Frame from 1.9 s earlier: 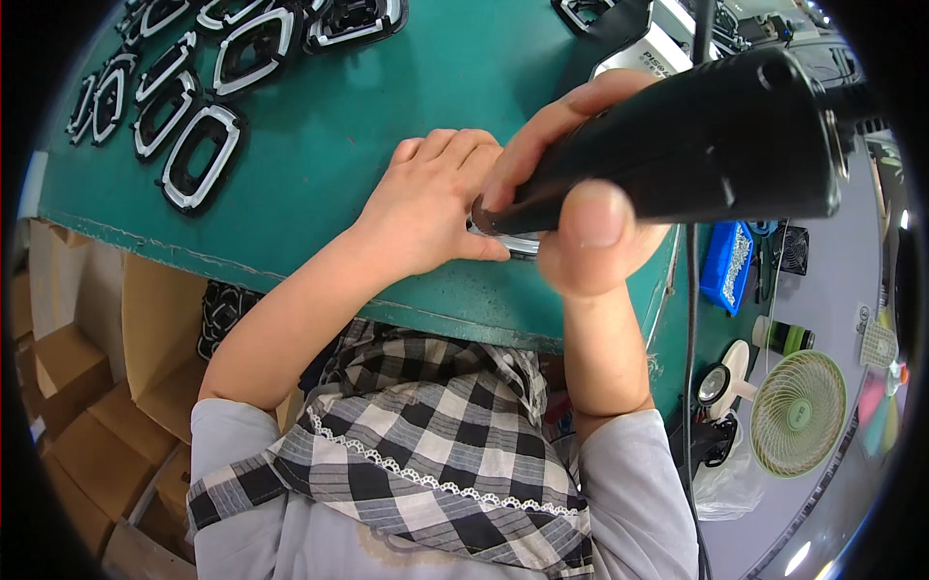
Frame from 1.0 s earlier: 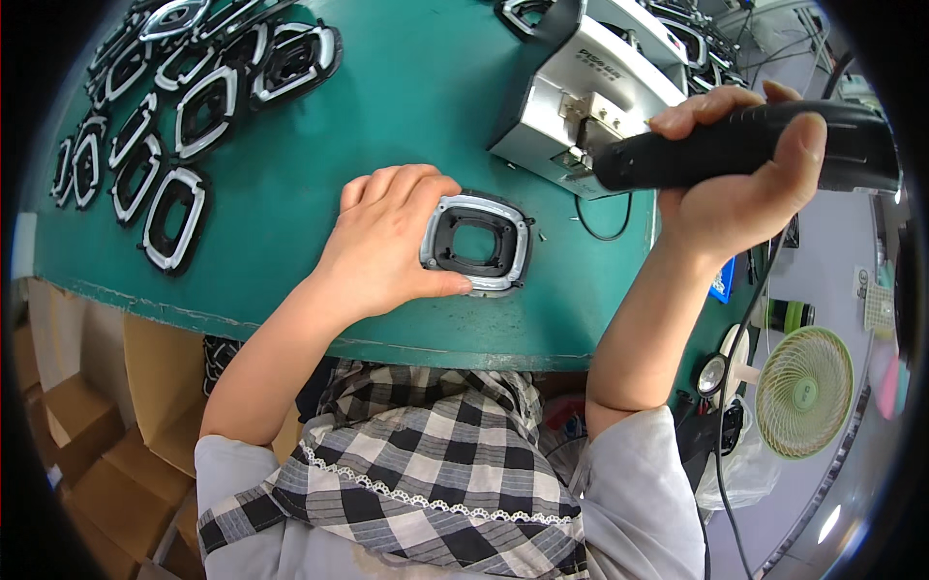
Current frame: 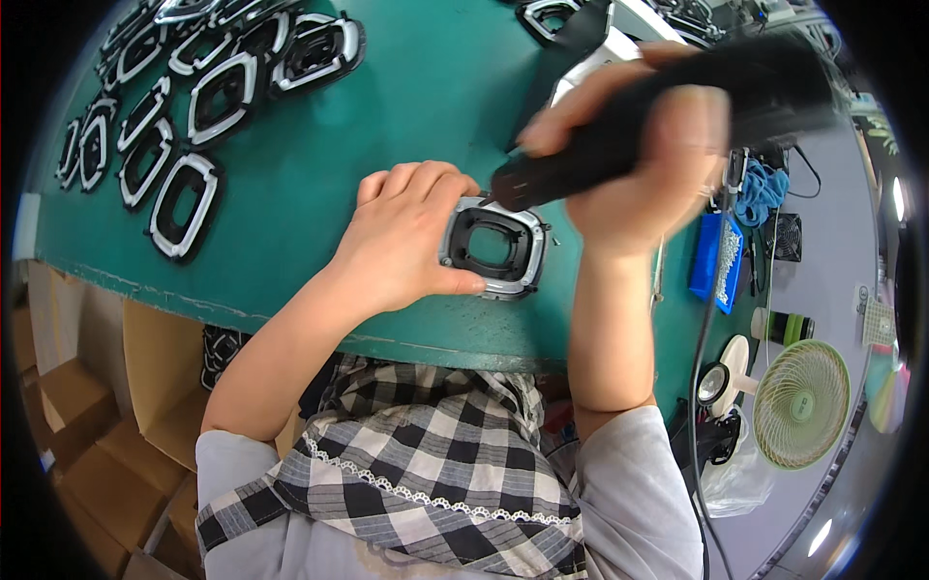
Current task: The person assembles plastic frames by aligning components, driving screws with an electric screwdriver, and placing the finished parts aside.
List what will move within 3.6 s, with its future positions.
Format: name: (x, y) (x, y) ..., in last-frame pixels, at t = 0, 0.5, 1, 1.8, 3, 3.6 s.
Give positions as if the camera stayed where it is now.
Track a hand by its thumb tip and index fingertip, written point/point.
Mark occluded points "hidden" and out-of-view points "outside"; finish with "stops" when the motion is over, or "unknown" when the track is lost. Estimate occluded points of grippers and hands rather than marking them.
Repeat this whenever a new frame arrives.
black electric screwdriver: (660, 119) (765, 154) (704, 188) (677, 191) (788, 207) (762, 190)
black and silver plastic frame: (316, 51) (316, 51) (316, 51) (316, 51) (373, 97) (449, 220)
left hand: (469, 281)/(461, 190) (460, 275)/(471, 206) (459, 273)/(470, 202) (463, 268)/(473, 199) (327, 131)/(354, 103) (430, 245)/(429, 179)
right hand: (714, 115)/(645, 49) (822, 138)/(772, 90) (731, 166)/(700, 128) (681, 209)/(648, 136) (864, 236)/(829, 161) (834, 196)/(786, 121)

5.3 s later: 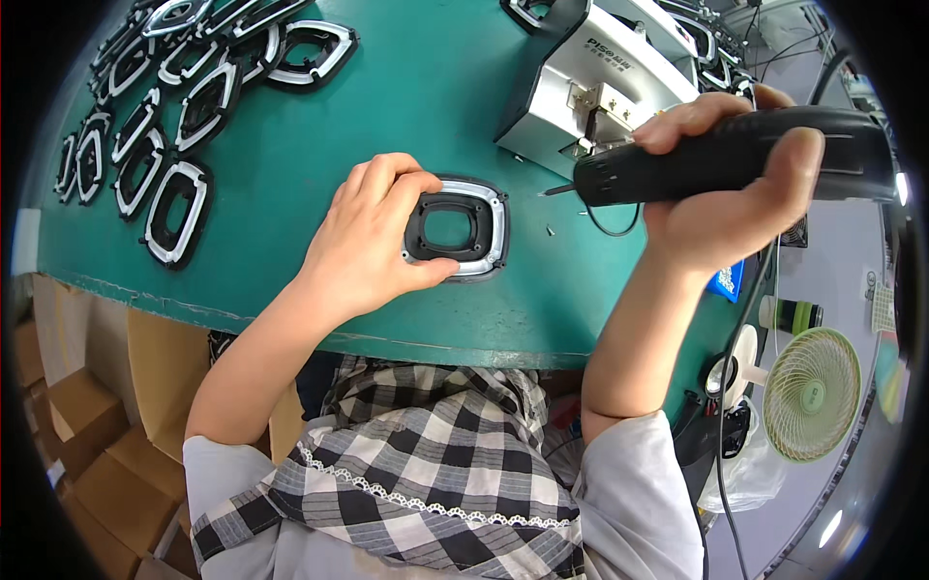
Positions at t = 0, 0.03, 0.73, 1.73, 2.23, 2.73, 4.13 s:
black electric screwdriver: (733, 159) (724, 159) (662, 128) (602, 69) (573, 44) (565, 64) (502, 119)
black and silver plastic frame: (451, 228) (451, 228) (449, 227) (445, 239) (447, 239) (449, 239) (439, 257)
right hand: (808, 140)/(747, 76) (796, 146)/(731, 77) (663, 116)/(617, 68) (629, 0)/outside outside/(534, 3) (515, 27)/(503, 14) (389, 198)/(431, 70)

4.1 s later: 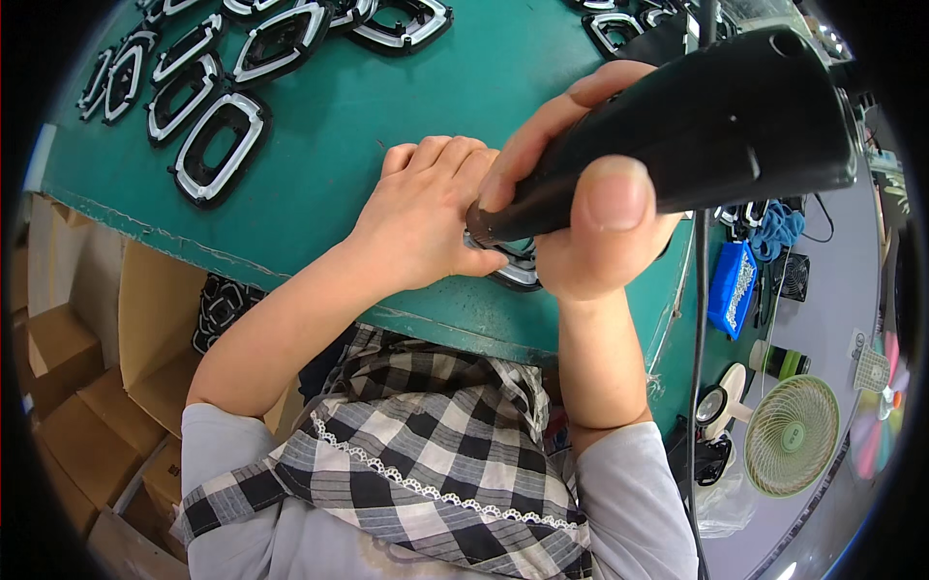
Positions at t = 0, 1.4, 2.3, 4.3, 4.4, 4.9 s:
black electric screwdriver: (668, 142) (810, 207) (753, 238) (749, 282) (747, 287) (730, 348)
black and silver plastic frame: (221, 146) (485, 193) (516, 203) (526, 241) (514, 234) (508, 215)
left hand: (494, 261)/(490, 166) (455, 229)/(463, 148) (483, 235)/(506, 161) (546, 282)/(542, 233) (537, 276)/(531, 253) (518, 296)/(504, 272)
right hand: (613, 176)/(580, 72) (870, 211)/(840, 158) (810, 262)/(765, 161) (779, 278)/(751, 224) (776, 283)/(748, 230) (761, 340)/(739, 285)

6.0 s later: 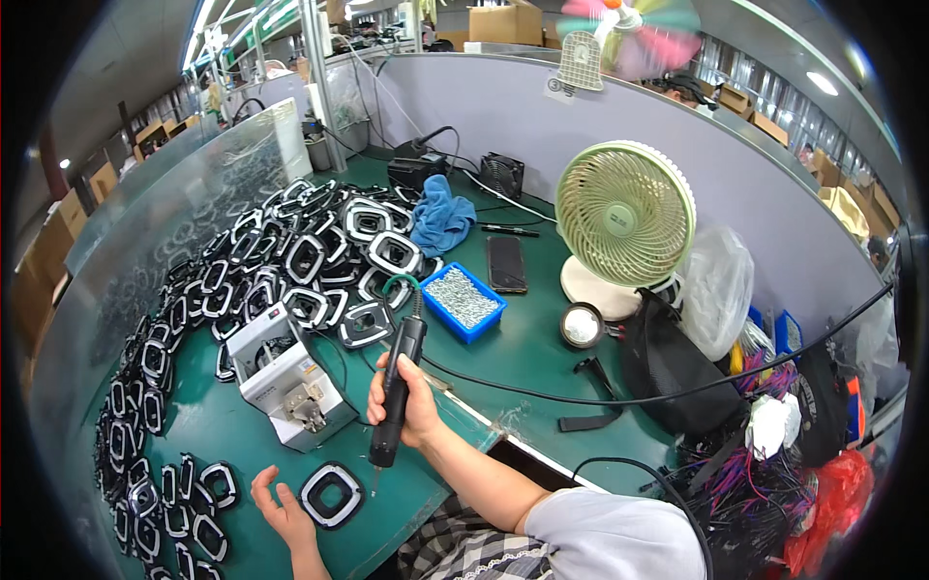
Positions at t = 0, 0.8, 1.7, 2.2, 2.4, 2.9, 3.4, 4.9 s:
black electric screwdriver: (398, 391) (397, 394) (389, 376) (289, 406) (287, 410) (300, 398) (279, 370) (262, 415)
black and silver plastic frame: (331, 496) (331, 496) (341, 492) (348, 487) (348, 487) (350, 486) (352, 482) (355, 480)
left hand: (280, 484)/(271, 474) (272, 485)/(268, 474) (340, 507)/(304, 481) (352, 509)/(320, 479) (351, 508)/(319, 478) (352, 508)/(322, 477) (355, 509)/(312, 473) (354, 506)/(313, 471)
right hand: (403, 356)/(379, 365) (408, 352)/(382, 367) (402, 328)/(371, 337) (268, 409)/(272, 383) (267, 423)/(274, 392) (277, 398)/(284, 373) (245, 370)/(263, 329) (233, 417)/(244, 384)

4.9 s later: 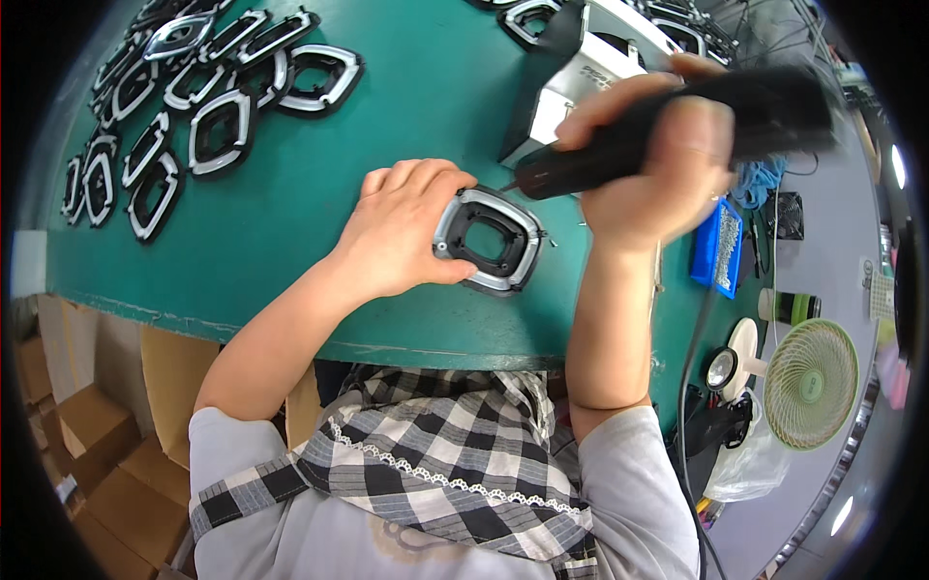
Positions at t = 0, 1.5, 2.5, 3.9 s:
black electric screwdriver: (671, 133) (651, 188) (585, 185) (748, 232)
black and silver plastic frame: (221, 132) (221, 132) (221, 132) (315, 151)
left hand: (457, 267)/(465, 182) (464, 252)/(454, 220) (480, 267)/(482, 180) (316, 184)/(324, 146)
right hand: (699, 94)/(655, 56) (726, 187)/(661, 92) (526, 221)/(549, 108) (826, 262)/(794, 171)

